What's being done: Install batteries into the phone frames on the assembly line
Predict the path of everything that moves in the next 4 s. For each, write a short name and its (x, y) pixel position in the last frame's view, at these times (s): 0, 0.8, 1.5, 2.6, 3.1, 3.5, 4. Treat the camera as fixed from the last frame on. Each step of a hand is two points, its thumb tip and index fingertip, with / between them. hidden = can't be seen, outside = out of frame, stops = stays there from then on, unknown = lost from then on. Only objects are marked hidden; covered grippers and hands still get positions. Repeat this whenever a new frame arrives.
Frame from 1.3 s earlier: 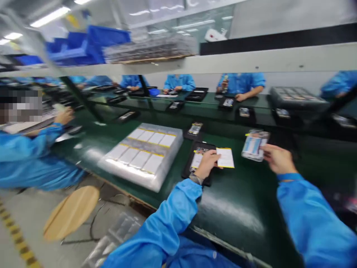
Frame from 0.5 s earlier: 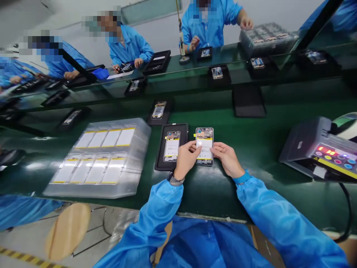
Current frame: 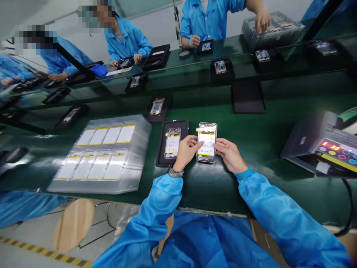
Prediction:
white battery with yellow edges: (206, 144) (208, 153) (208, 155) (208, 158) (208, 156) (208, 156) (216, 153)
open phone frame: (206, 143) (208, 150) (208, 151) (208, 154) (208, 153) (208, 153) (216, 152)
left hand: (205, 143)/(199, 140) (210, 143)/(207, 145) (211, 144)/(208, 145) (211, 145)/(208, 147) (211, 143)/(209, 147) (211, 143)/(207, 145) (217, 152)/(217, 145)
right hand: (213, 145)/(213, 141) (211, 144)/(212, 143) (210, 145)/(211, 145) (210, 145)/(211, 148) (213, 143)/(213, 151) (212, 145)/(211, 147) (237, 142)/(239, 148)

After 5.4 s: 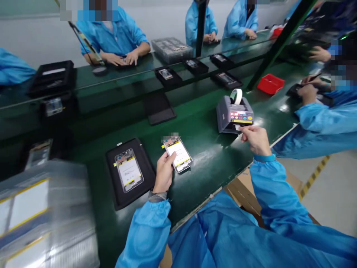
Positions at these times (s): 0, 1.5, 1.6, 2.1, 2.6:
small piece of white tape: (239, 128) (189, 162) (189, 162) (186, 159) hidden
right hand: (237, 127)/(241, 132) (187, 161)/(192, 163) (189, 162)/(194, 161) (183, 160)/(191, 159) (179, 157)/(189, 157)

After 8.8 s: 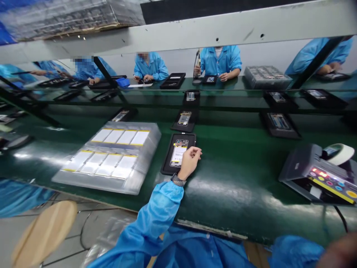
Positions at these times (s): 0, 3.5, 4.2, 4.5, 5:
white battery with yellow edges: (78, 160) (78, 160) (141, 156) (169, 155) (208, 152)

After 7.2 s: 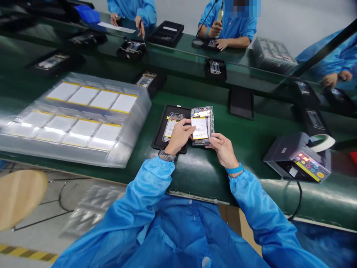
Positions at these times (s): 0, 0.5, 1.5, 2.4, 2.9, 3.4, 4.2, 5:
white battery with yellow edges: (200, 128) (202, 129) (208, 139) (207, 139) (207, 138) (207, 137) (208, 139) (208, 145)
open phone frame with clear plastic film: (202, 126) (202, 127) (209, 136) (209, 137) (208, 136) (207, 135) (209, 136) (212, 141)
left hand: (201, 127)/(194, 123) (200, 130)/(195, 124) (210, 135)/(203, 137) (211, 135)/(206, 135) (211, 135)/(205, 136) (211, 136)/(205, 136) (215, 139)/(206, 139) (211, 136)/(204, 139)
right hand: (209, 138)/(211, 135) (210, 141)/(210, 137) (216, 139)/(216, 139) (215, 146)/(212, 133) (214, 148)/(212, 134) (214, 146)/(213, 134) (218, 143)/(219, 130) (218, 139)/(219, 138)

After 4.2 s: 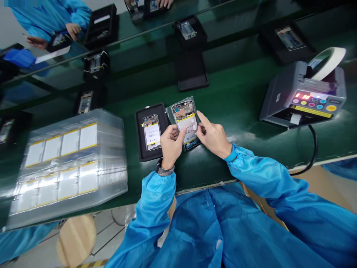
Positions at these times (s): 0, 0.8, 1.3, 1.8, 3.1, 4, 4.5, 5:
white battery with yellow edges: (187, 128) (189, 135) (188, 139) (190, 139) (190, 138) (191, 140) (191, 144) (191, 141)
open phone frame with clear plastic film: (186, 125) (188, 130) (187, 135) (189, 135) stops
left hand: (188, 128)/(183, 130) (184, 126)/(183, 131) (186, 126)/(186, 125) (188, 127)/(188, 125) (189, 129)/(190, 124) stops
right hand: (200, 127)/(196, 112) (189, 128)/(196, 123) (188, 129)/(195, 129) (190, 128)/(195, 128) (192, 128)/(196, 129) (191, 128)/(197, 132) (191, 130)/(197, 134) (190, 128)/(193, 127)

